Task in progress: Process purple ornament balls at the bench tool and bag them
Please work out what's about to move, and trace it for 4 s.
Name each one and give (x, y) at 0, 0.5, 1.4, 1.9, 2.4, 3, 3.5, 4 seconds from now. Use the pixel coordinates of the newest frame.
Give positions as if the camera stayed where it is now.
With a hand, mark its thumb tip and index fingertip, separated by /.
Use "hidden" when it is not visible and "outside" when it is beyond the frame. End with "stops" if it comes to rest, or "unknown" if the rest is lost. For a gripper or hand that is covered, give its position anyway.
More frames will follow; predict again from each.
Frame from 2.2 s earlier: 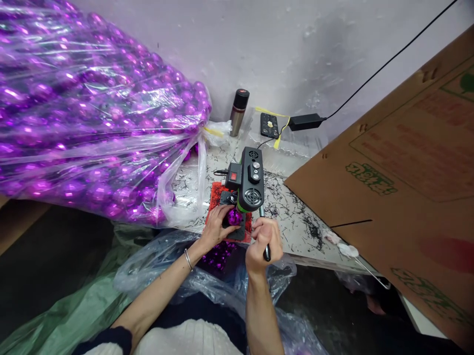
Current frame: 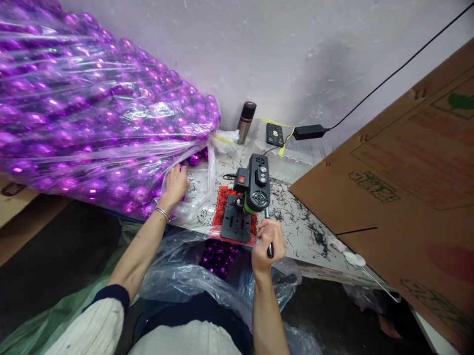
black drill press lever: (270, 248) (270, 249) (279, 245) (277, 248) (272, 251) (264, 252) (265, 251) (285, 241)
right hand: (269, 227)/(255, 239) (269, 227)/(255, 240) (276, 220)/(262, 235) (274, 223)/(260, 236) (270, 229)/(255, 239) (265, 237)/(251, 241) (264, 237)/(252, 240) (277, 218)/(264, 235)

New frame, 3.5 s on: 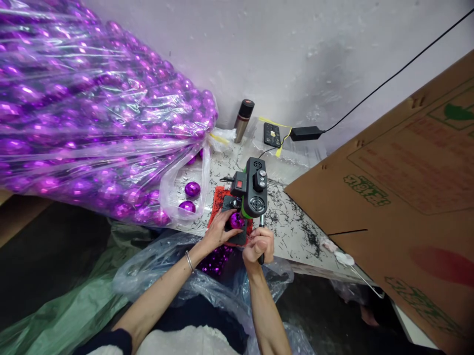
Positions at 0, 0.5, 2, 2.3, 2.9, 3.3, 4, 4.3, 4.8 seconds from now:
purple ornament ball: (193, 189) (193, 189) (233, 220) (235, 221) (236, 221) (235, 221) hidden hidden hidden
purple ornament ball: (187, 208) (187, 208) (187, 208) (187, 208) (187, 208) (187, 208) (190, 205) (191, 204) (211, 206)
black drill press lever: (261, 255) (283, 247) (275, 254) (272, 256) (261, 256) (258, 254) (271, 252) (268, 254) (282, 246)
left hand: (240, 230)/(237, 210) (239, 237)/(237, 216) (235, 227)/(232, 210) (240, 228)/(235, 211) (241, 228)/(235, 212) (241, 228)/(235, 211) (199, 201)/(196, 199) (202, 205)/(190, 206) (209, 203)/(210, 196)
right hand: (261, 242)/(248, 244) (276, 223)/(262, 240) (269, 228)/(257, 240) (267, 232)/(255, 241) (263, 241)/(248, 245) (259, 242)/(246, 244) (269, 231)/(254, 243) (268, 231)/(254, 244) (277, 219)/(264, 238)

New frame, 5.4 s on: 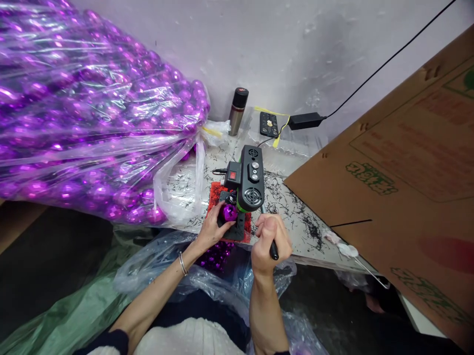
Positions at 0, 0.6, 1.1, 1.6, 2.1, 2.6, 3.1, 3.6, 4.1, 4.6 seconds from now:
purple ornament ball: (230, 212) (234, 217) (234, 218) (235, 219) (235, 218) (234, 218) (232, 232) hidden hidden hidden
purple ornament ball: hidden hidden hidden hidden hidden hidden hidden hidden (190, 155) (198, 194)
black drill press lever: (273, 249) (270, 253) (258, 253) (260, 255) (257, 254) (254, 252) (272, 252) (261, 254) (260, 254) (269, 250)
left hand: (232, 220)/(226, 203) (236, 226)/(232, 208) (237, 227)/(232, 209) (236, 228)/(232, 209) (237, 228)/(232, 209) (236, 227)/(232, 209) (231, 243)/(235, 226) (187, 166)/(183, 156) (195, 160)/(188, 150) (194, 188)/(199, 183)
right hand: (269, 221)/(254, 238) (265, 225)/(251, 238) (259, 236)/(244, 242) (259, 234)/(244, 242) (259, 239)/(244, 242) (257, 239)/(242, 241) (267, 225)/(253, 240) (261, 231)/(246, 242) (260, 231)/(246, 241) (266, 224)/(252, 240)

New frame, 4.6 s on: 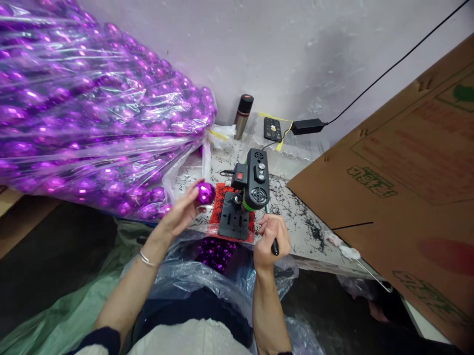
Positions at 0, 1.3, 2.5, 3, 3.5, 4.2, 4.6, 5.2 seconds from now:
purple ornament ball: (205, 193) (234, 216) (238, 217) (238, 216) (229, 238) hidden hidden hidden
purple ornament ball: hidden hidden hidden hidden hidden (204, 151) (201, 161) (222, 221)
black drill press lever: (275, 246) (271, 248) (262, 250) (258, 248) (272, 249) stops
left hand: (202, 187)/(206, 182) (236, 224)/(236, 206) (242, 224)/(238, 207) (243, 224)/(238, 207) (223, 217)/(222, 200) (211, 156)/(206, 147) (201, 155)/(204, 158) (219, 213)/(223, 213)
right hand: (272, 221)/(258, 236) (267, 226)/(254, 237) (263, 234)/(249, 238) (263, 235)/(249, 240) (271, 224)/(256, 236) stops

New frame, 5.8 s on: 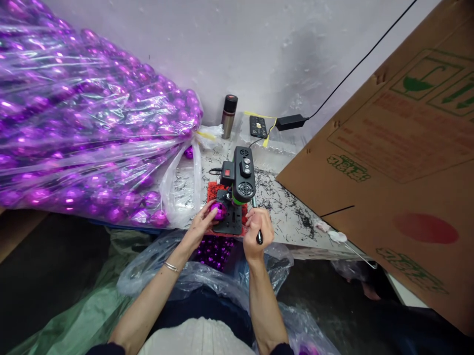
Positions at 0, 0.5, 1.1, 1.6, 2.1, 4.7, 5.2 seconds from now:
purple ornament ball: (218, 212) (229, 211) (230, 213) (231, 213) (232, 211) hidden hidden
large clear bag of purple balls: (90, 130) (90, 130) (90, 130) (90, 130) (90, 130) (22, 107) (21, 83)
black drill press lever: (259, 237) (259, 237) (254, 238) (253, 239) (251, 238) (265, 226) (265, 226)
left hand: (218, 207)/(217, 200) (233, 218)/(227, 205) (233, 218)/(228, 205) (234, 219)/(228, 205) (235, 219)/(229, 205) outside unknown
right hand: (256, 216)/(245, 227) (255, 218)/(244, 228) (253, 222)/(241, 229) (253, 225)/(241, 232) (252, 225)/(242, 232) (146, 163)/(143, 167) (153, 172)/(150, 176)

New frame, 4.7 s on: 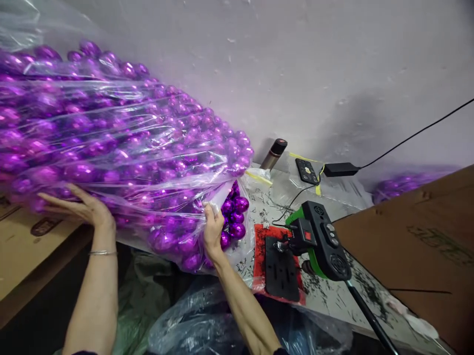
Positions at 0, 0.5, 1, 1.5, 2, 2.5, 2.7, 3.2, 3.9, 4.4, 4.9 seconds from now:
purple ornament ball: hidden hidden hidden hidden (230, 239) (266, 280) (267, 265) (278, 264) (280, 266) stops
large clear bag of purple balls: (130, 153) (150, 143) (137, 162) (215, 188) stops
black drill press lever: (381, 333) (381, 333) (381, 333) (381, 333) (381, 333) (381, 333) (381, 333) (381, 333) (382, 339) (346, 336) (343, 333)
right hand: (208, 204)/(200, 205) (211, 213)/(203, 213) (205, 226)/(207, 215) (247, 337)/(235, 329) (266, 331)/(255, 326) (284, 336)/(272, 327) (296, 338)/(283, 329) (331, 336)/(320, 323) (361, 324)/(349, 306) (343, 315)/(321, 314) (342, 315)/(319, 313)

